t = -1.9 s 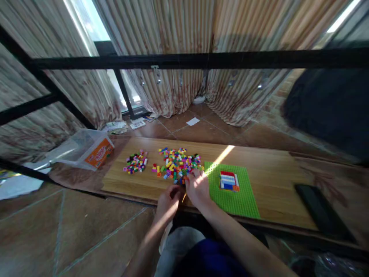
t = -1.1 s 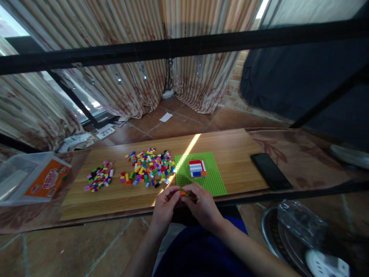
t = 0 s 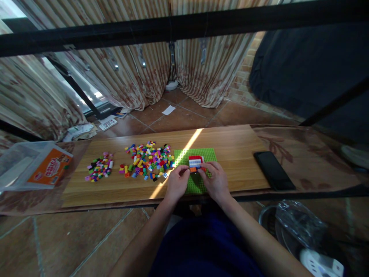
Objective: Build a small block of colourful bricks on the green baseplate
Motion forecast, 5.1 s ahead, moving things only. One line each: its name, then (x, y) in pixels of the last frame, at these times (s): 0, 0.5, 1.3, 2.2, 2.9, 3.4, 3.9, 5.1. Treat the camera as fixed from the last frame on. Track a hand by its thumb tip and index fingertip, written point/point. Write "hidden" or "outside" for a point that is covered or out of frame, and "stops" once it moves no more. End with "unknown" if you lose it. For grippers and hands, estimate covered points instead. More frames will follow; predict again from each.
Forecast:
light blue square brick: (165, 175) (165, 175) (165, 175) hidden (175, 182) (180, 194) (190, 191) (201, 157)
left hand: (190, 171)/(190, 169) (190, 168)/(190, 165) (186, 167)/(188, 167) (154, 195)/(155, 190) (154, 194)/(155, 189) (181, 195)/(182, 191) (190, 191)/(191, 186) (183, 184)/(182, 180)
right hand: (200, 170)/(198, 166) (197, 167)/(200, 159) (201, 166)/(203, 159) (172, 185)/(170, 180) (175, 184)/(174, 182) (182, 197)/(178, 198) (191, 195)/(189, 190) (202, 156)/(199, 155)

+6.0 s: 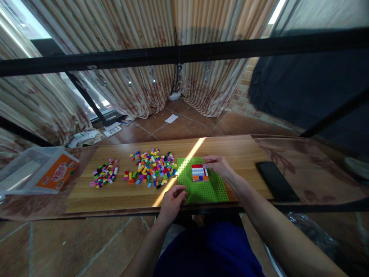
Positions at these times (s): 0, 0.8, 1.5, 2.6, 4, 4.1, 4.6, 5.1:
small orange square brick: hidden hidden hidden hidden (184, 192) (191, 193) (194, 193) (213, 177)
left hand: (187, 193)/(186, 189) (133, 192)/(134, 187) (134, 186)/(135, 179) (135, 187)/(136, 179) (136, 184)/(138, 179) (135, 185)/(138, 179) (140, 182)/(145, 176) (141, 179)/(143, 176)
right hand: (204, 165)/(202, 160) (192, 161)/(192, 160) (143, 172)/(138, 169) (142, 166)/(142, 166) (185, 196)/(183, 194) (191, 196)/(189, 193) (195, 196)/(192, 190) (211, 179)/(212, 176)

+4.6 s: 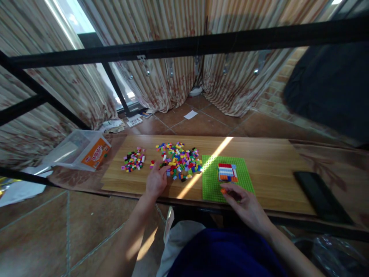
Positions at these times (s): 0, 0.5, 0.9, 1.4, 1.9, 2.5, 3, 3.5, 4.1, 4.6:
small orange square brick: (223, 191) (245, 177) (236, 169) stops
small purple brick: hidden (167, 168) (192, 190) (196, 194) (197, 196) (222, 192) (241, 190) (238, 174) (236, 173) (234, 173)
left hand: (166, 171)/(170, 167) (170, 169)/(170, 166) (194, 188)/(191, 184) (198, 194)/(195, 191) (199, 196)/(196, 193) (223, 189)/(218, 184) (240, 190)/(235, 186) (218, 175)/(216, 170) stops
right hand: (225, 194)/(220, 187) (244, 180)/(243, 176) (236, 171)/(236, 169) (238, 169)/(234, 169) (234, 167)/(233, 167) (245, 180)/(241, 176) (241, 193)/(236, 188) (239, 174)/(234, 170) (238, 172)/(233, 171) (235, 170)/(234, 169)

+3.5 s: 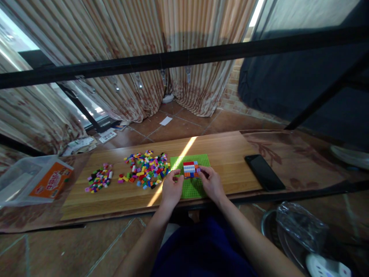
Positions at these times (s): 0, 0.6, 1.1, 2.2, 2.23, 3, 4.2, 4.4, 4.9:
left hand: (182, 176)/(181, 171) (183, 175)/(183, 171) (184, 177)/(184, 172) (125, 193)/(126, 187) (125, 192)/(126, 186) (144, 175)/(147, 173) (142, 197)/(141, 189) (145, 188)/(145, 179) (141, 183)/(143, 179)
right hand: (199, 171)/(197, 168) (199, 169)/(197, 169) (198, 168)/(199, 167) (203, 186)/(205, 182) (202, 186)/(204, 182) (199, 190)/(199, 188) (167, 190)/(167, 191) (164, 183)/(164, 183) (151, 179)/(149, 176)

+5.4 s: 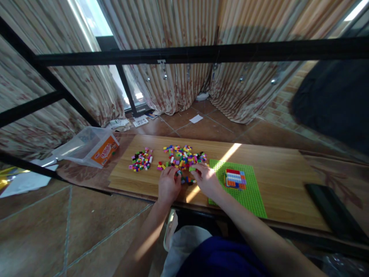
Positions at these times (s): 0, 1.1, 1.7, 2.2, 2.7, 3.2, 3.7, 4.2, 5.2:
light blue square brick: (179, 174) (183, 183) stops
left hand: (179, 176)/(180, 171) (230, 185)/(233, 178) (235, 186)/(238, 180) (240, 186)/(240, 180) (238, 188)/(239, 178) (232, 187)/(233, 178) (232, 187)/(233, 178) (199, 194)/(201, 186) (184, 189)/(187, 182)
right hand: (193, 172)/(190, 170) (250, 183)/(247, 182) (251, 182)/(249, 182) (248, 181)/(246, 182) (247, 180)/(244, 181) (242, 181)/(243, 179) (239, 181)/(240, 179) (252, 184)/(250, 184) (197, 185)/(195, 182)

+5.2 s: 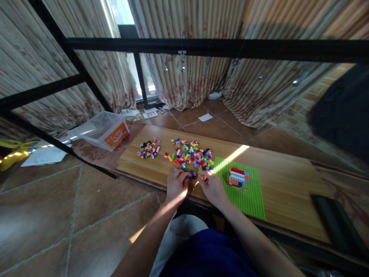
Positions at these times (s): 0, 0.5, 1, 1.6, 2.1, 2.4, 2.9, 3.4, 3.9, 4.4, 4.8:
orange brick: hidden hidden hidden (228, 185) (270, 191) (275, 184) hidden hidden hidden (261, 187) (261, 187)
left hand: (187, 180)/(190, 174) (185, 182)/(188, 178) (176, 164)/(176, 162) (213, 182)/(211, 184) (238, 189)/(236, 191) (229, 181)/(227, 178) (237, 178)/(231, 170) (239, 180)/(235, 172) (238, 180)/(233, 172) (232, 184)/(227, 177) (204, 221)/(201, 218)
right hand: (200, 179)/(197, 176) (201, 164)/(199, 162) (202, 173)/(199, 171) (219, 191)/(218, 183) (242, 193)/(239, 189) (250, 185)/(247, 182) (242, 182)/(239, 181) (244, 183)/(239, 180) (242, 180)/(245, 175) (260, 189)/(256, 186) (247, 180)/(250, 170)

